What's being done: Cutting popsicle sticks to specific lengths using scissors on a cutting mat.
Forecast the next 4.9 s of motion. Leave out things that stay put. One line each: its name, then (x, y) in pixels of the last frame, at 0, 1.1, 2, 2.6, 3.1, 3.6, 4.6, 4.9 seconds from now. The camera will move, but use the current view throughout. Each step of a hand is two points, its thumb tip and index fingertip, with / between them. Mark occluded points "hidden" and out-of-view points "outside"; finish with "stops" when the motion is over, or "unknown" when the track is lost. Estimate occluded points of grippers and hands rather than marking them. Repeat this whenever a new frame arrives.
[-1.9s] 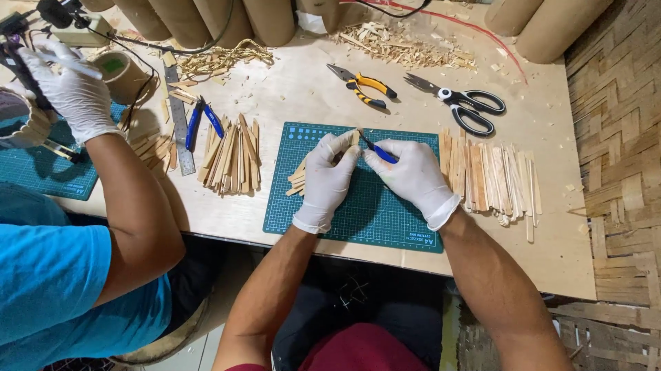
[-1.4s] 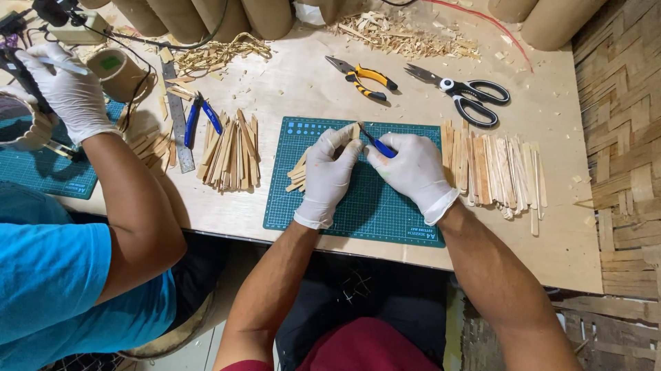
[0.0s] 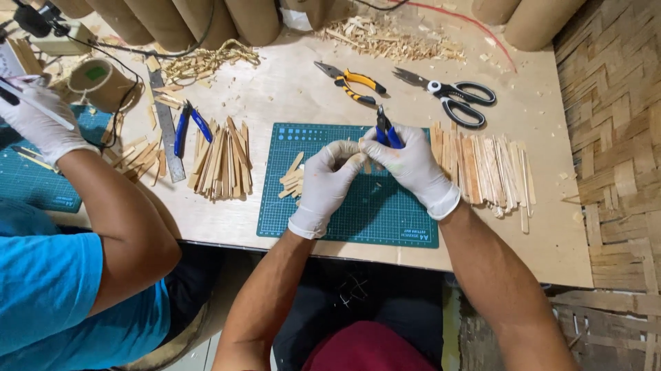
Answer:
blue-handled flush cutters: (385, 131) (370, 148) (373, 148) (373, 144) (381, 132) stops
short pointed popsicle stick piece: (365, 157) (345, 137) (346, 136) (348, 133) (336, 130) (345, 143) hidden hidden
left hand: (370, 156)/(367, 153) (348, 145)/(347, 129) (349, 146)/(346, 125) (348, 140)/(350, 138) (338, 140)/(339, 136) (344, 150)/(342, 145) (223, 148)/(219, 153) (218, 151)/(213, 153)
right hand: (360, 143)/(363, 143) (361, 145)/(358, 133) (363, 148)/(366, 150) (364, 142)/(373, 154) (368, 131)/(376, 144) (363, 136)/(365, 123) (363, 135)/(369, 125) (365, 135)/(371, 125)

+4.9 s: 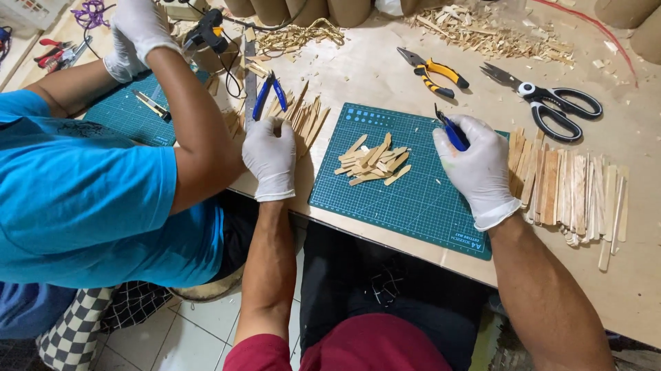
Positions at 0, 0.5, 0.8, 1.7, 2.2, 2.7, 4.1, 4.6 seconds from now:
blue-handled flush cutters: (452, 131) (454, 129) (459, 128) (493, 119) (457, 141) (445, 147) (442, 125) (442, 125)
pile of short cut stick pieces: (373, 161) (373, 161) (350, 162) (351, 156) (341, 165) stops
left hand: (289, 125)/(284, 126) (405, 181)/(376, 129) (389, 166)/(385, 157) (370, 164)/(358, 141) (447, 229)/(440, 207) (431, 229)/(428, 225) (422, 221)/(423, 211) (432, 220)/(431, 216)
right hand: (434, 131)/(442, 122) (431, 129)/(439, 120) (442, 130)/(446, 123) (474, 117)/(480, 108) (439, 149)/(451, 136) (429, 156)/(441, 140) (591, 114)/(595, 90) (637, 124)/(634, 108)

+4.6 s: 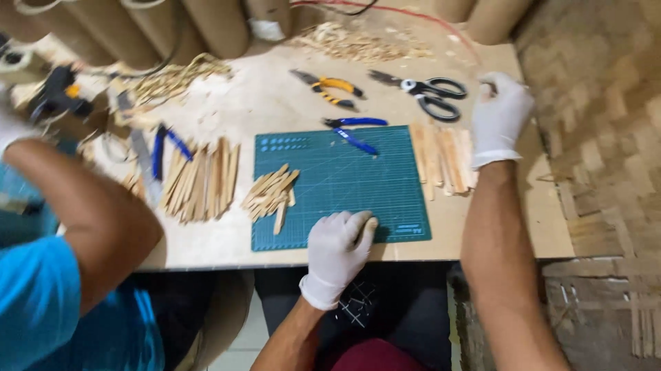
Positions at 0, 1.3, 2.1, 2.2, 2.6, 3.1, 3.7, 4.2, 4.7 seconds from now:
left hand: (371, 219)/(368, 216) (352, 233)/(347, 237) (235, 161)/(166, 165) (243, 168)/(177, 169) (218, 170)/(167, 155) (288, 190)/(280, 193) (272, 174)/(261, 182) (261, 173)/(254, 180) (318, 137)/(316, 119)
right hand: (487, 91)/(482, 80) (451, 170)/(437, 131) (447, 167)/(437, 124) (444, 165)/(437, 124) (447, 155)/(437, 123) (449, 156)/(447, 123) (450, 157)/(438, 120) (447, 166)/(442, 131) (449, 131)/(447, 117)

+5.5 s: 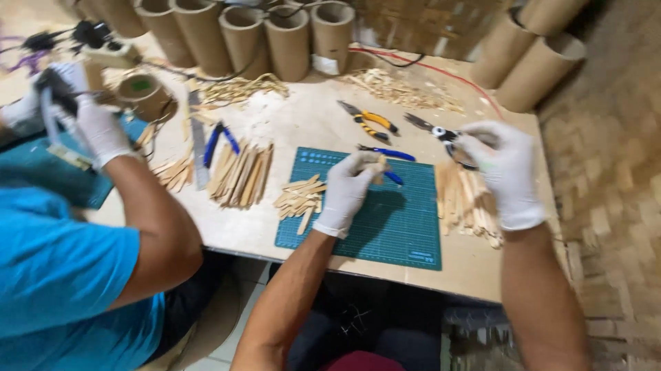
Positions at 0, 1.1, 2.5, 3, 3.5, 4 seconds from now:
short pale popsicle stick piece: (380, 164) (401, 184) (384, 172) (382, 173) stops
long orange-brown popsicle stick: (462, 147) (409, 175) (384, 161) (383, 165) (383, 165) (365, 154)
left hand: (387, 167)/(385, 155) (405, 189)/(401, 182) (392, 178)/(386, 167) (387, 180)/(384, 172) (390, 179)/(383, 171) (380, 166)/(375, 164)
right hand: (459, 142)/(463, 130) (411, 157)/(415, 153) (383, 181)/(387, 175) (380, 184)/(384, 176) (381, 183)/(385, 176) (390, 178)/(384, 173)

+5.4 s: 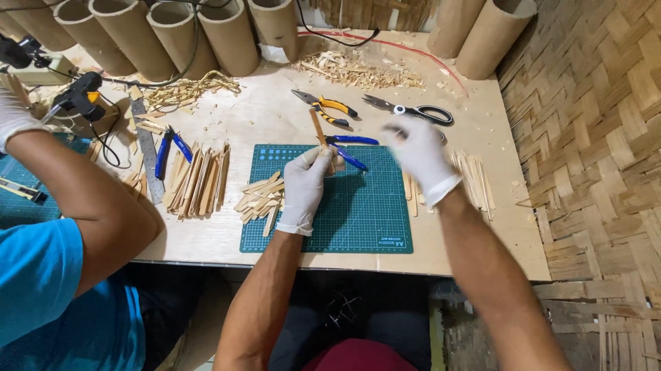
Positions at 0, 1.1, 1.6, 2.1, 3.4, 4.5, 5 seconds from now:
black and white scissors: (409, 111) (442, 98) (417, 248) (368, 248) (370, 240) (366, 237) (363, 238)
short pale popsicle stick piece: (326, 150) (334, 154) (331, 218) (324, 234) (331, 233) stops
long orange-brown popsicle stick: (320, 134) (339, 137) (343, 193) (335, 213) (340, 211) stops
left hand: (331, 148)/(337, 150) (337, 157)/(343, 156) (335, 217)/(341, 217) (328, 236)/(335, 229) (333, 231)/(343, 235) (339, 228)/(345, 230) (336, 228)/(341, 230)
right hand: (387, 134)/(381, 126) (441, 119)/(444, 109) (419, 276)/(412, 269) (379, 271)/(387, 274) (381, 263)/(399, 271) (368, 262)/(395, 270) (367, 262)/(386, 270)

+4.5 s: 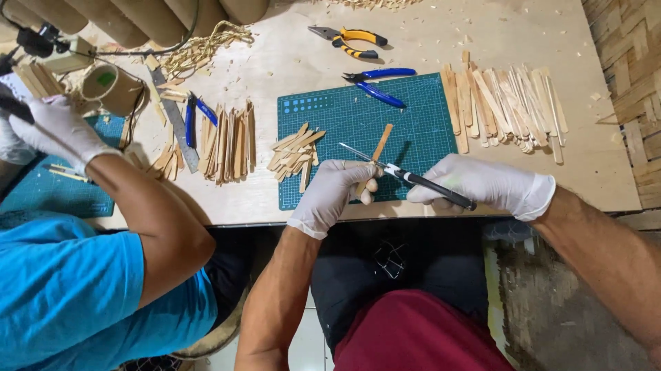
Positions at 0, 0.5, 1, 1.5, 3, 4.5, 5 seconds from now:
black and white scissors: (404, 175) (401, 176) (402, 174) (400, 174) (397, 178) (447, 39) (425, 37)
short pale popsicle stick piece: (367, 173) (365, 170) (366, 172) (364, 174) (368, 180) (358, 151) (353, 151)
long orange-brown popsicle stick: (378, 150) (376, 150) (377, 150) (377, 154) (381, 156) (362, 129) (355, 131)
left hand: (373, 169)/(380, 170) (371, 169)/(376, 171) (372, 170)/(377, 172) (370, 167)/(376, 170) (374, 175)/(381, 178) (363, 153)/(361, 143) (356, 153)/(361, 147)
right hand: (407, 202)/(438, 208) (407, 201)/(428, 208) (404, 197)/(423, 211) (401, 200)/(423, 210) (403, 204)/(423, 214) (439, 73)/(474, 61) (374, 110)/(380, 79)

